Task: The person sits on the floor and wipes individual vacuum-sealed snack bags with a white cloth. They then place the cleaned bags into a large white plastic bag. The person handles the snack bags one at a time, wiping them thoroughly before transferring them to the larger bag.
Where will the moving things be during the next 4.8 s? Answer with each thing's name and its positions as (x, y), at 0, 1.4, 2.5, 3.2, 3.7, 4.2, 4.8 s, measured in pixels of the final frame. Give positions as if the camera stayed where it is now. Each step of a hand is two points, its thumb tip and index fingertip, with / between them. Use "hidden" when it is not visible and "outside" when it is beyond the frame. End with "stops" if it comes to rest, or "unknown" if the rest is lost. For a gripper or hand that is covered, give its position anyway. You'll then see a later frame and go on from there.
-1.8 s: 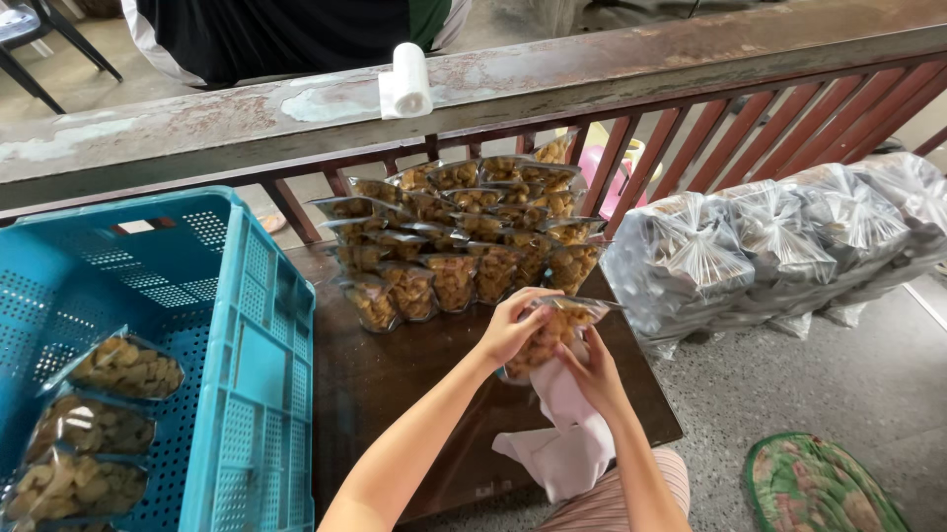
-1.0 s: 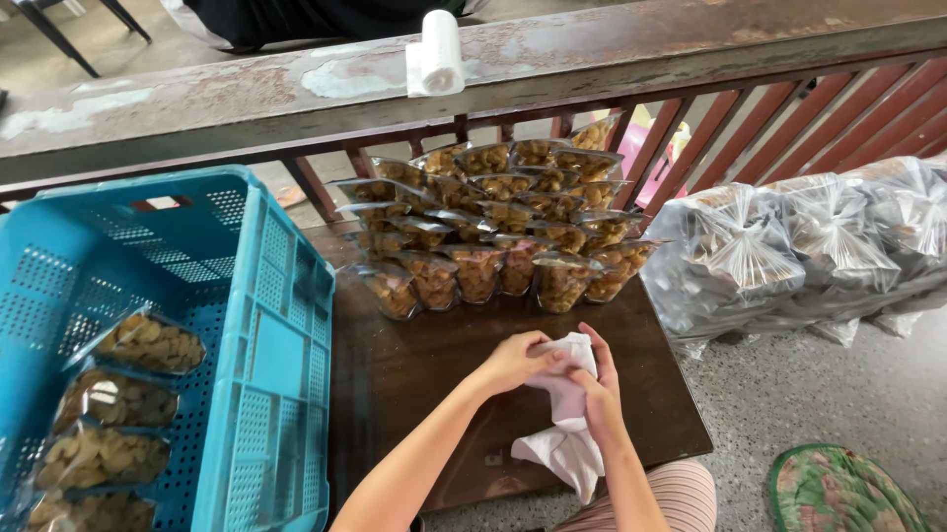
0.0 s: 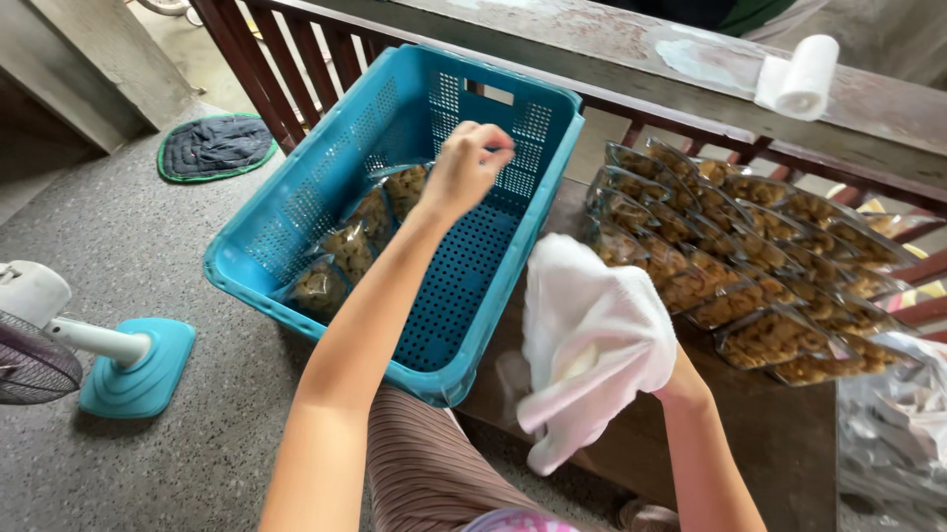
white wiping cloth: (587, 343) (529, 255) (746, 489) (773, 487) (776, 454) (781, 459) (779, 479)
clear snack pouch with silver back: (405, 189) (449, 141) (632, 500) (632, 513) (655, 512) (650, 517) (645, 521)
left hand: (507, 153)/(505, 147) (429, 100)/(432, 95) (762, 444)/(733, 443) (740, 462)/(744, 449) (765, 454)/(774, 458) (739, 459)/(767, 446) (747, 452)/(765, 467)
right hand: (611, 351)/(601, 304) (598, 210)/(568, 196) (757, 478)/(739, 460) (752, 518)/(765, 490) (763, 477)/(791, 473) (763, 495)/(762, 464) (787, 518)/(768, 486)

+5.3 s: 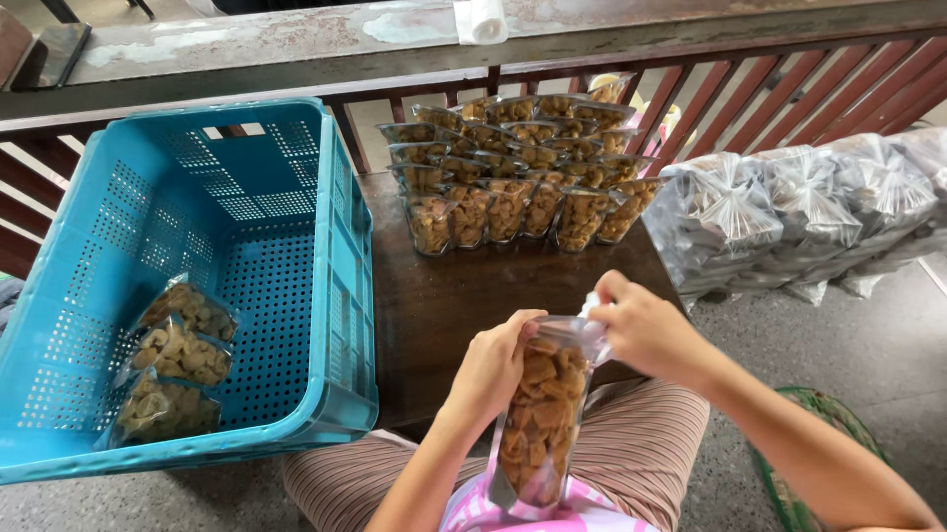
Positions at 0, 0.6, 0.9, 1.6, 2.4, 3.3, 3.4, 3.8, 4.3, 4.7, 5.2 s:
white wiping cloth: (595, 328) (534, 329) (575, 339) (564, 337) (568, 313) (483, 290) (482, 293) (496, 291) (502, 302) (508, 348) (546, 358)
clear snack pouch with silver back: (540, 414) (530, 415) (517, 407) (502, 392) (530, 317) (464, 291) (462, 298) (462, 277) (462, 265) (462, 265) (510, 271)
left hand: (525, 332)/(537, 314) (513, 337)/(524, 321) (498, 315)/(499, 312) (489, 297)/(490, 300) (522, 298)/(505, 267) (450, 315)/(470, 280) (473, 306)/(492, 285) (447, 307)/(457, 270) (469, 286)/(462, 254) (436, 276)/(449, 250) (475, 266)/(437, 243)
right hand: (611, 330)/(600, 330) (536, 341)/(539, 320) (577, 331)/(564, 318) (572, 325)/(570, 311) (578, 319)/(561, 291) (484, 298)/(488, 253) (479, 313)/(478, 269) (484, 322)/(510, 267) (482, 321)/(518, 254) (503, 342)/(523, 287) (562, 342)/(565, 319)

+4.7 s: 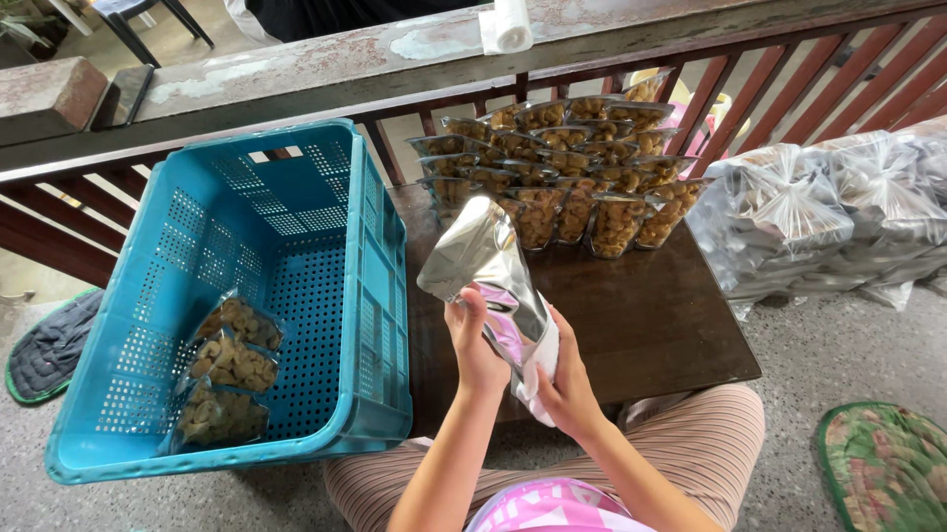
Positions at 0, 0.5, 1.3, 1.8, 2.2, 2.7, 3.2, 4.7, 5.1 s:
white wiping cloth: (539, 369) (580, 378) (542, 364) (518, 354) (535, 383) (628, 350) (613, 323) (311, 333) (258, 327)
clear snack pouch with silver back: (488, 288) (538, 290) (470, 303) (485, 296) (491, 289) (581, 277) (583, 243) (570, 240) (570, 240)
clear snack pouch with silver back: (237, 322) (237, 322) (237, 322) (237, 322) (237, 322) (237, 322) (237, 322) (217, 332) (195, 326)
left hand: (462, 300)/(476, 272) (502, 288)/(466, 263) (450, 320)/(490, 286) (459, 309)/(496, 280) (454, 278)/(486, 256) (574, 252)/(569, 255) (579, 237)/(561, 234) (177, 340)/(156, 310) (153, 316)/(149, 319)
right hand: (533, 363)/(552, 307) (596, 362)/(600, 337) (501, 316)/(513, 249) (485, 355)/(548, 282) (554, 315)/(533, 303) (601, 267)/(605, 254) (611, 241)/(625, 232) (243, 276)/(248, 279) (278, 273)/(272, 258)

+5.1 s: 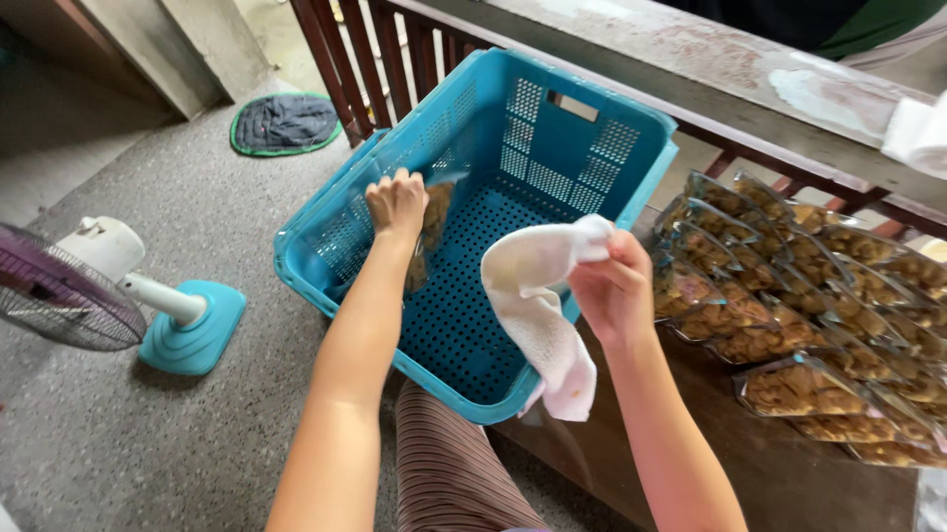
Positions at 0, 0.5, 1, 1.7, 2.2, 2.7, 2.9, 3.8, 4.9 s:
white wiping cloth: (536, 303) outside outside outside outside outside outside outside outside
clear snack pouch with silver back: (431, 211) (711, 406) outside outside outside outside outside outside outside
left hand: (417, 186)/(412, 186) (721, 300)/(706, 297) outside outside outside outside (814, 528)/outside outside (815, 529)/outside
right hand: (589, 266)/(603, 254) outside outside outside outside outside outside outside outside

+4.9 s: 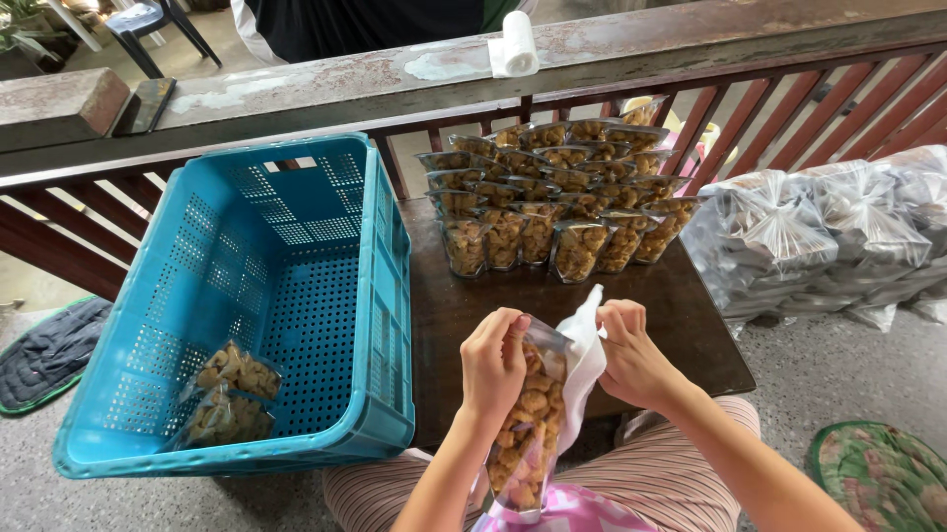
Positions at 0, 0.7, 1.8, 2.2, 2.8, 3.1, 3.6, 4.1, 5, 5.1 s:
white wiping cloth: (582, 362) (601, 344) (552, 290) (543, 345) (556, 349) (569, 351) (572, 330) (584, 363) (581, 335) (582, 348)
clear snack pouch with silver back: (527, 421) (554, 337) (518, 317) (499, 276) (505, 278) (528, 281) (551, 307) (549, 314) (542, 271) (536, 270)
left hand: (519, 316)/(520, 320) (555, 295)/(533, 278) (534, 307)/(527, 271) (485, 278)/(480, 247) (481, 286)/(499, 268) (489, 263)/(495, 256) (556, 304)/(558, 275) (529, 250)/(545, 247) (558, 257)/(523, 240) (554, 255)/(519, 241)
right hand: (594, 365)/(588, 339) (565, 318)/(552, 294) (527, 301)/(547, 245) (521, 366)/(548, 317) (543, 362)/(569, 308) (571, 354)/(567, 338) (551, 309)/(562, 284) (606, 339)/(604, 326) (630, 313)/(594, 306) (638, 328)/(599, 322)

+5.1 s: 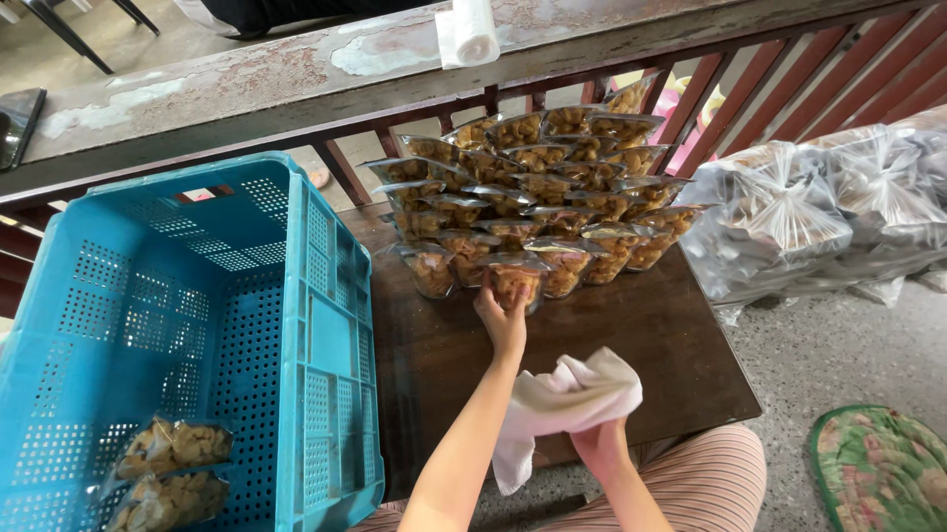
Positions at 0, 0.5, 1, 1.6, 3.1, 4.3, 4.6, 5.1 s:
white wiping cloth: (562, 405) (517, 392) (219, 430) (227, 433) (566, 472) (585, 469) (577, 498) (561, 503)
clear snack pouch with silver back: (173, 446) (173, 446) (151, 474) (135, 394) outside outside outside outside
left hand: (527, 290)/(486, 272) (384, 396)/(377, 367) (93, 498)/(81, 488) (86, 459)/(37, 479) (566, 460)/(553, 426) (554, 456)/(574, 439) (558, 476)/(576, 452) (548, 482)/(567, 465)
right hand: (626, 383)/(581, 369) (528, 377)/(528, 356) (169, 407)/(170, 408) (194, 401)/(187, 363) (571, 520)/(575, 461) (584, 453)/(584, 434) (583, 496)/(558, 471) (564, 509)/(559, 474)

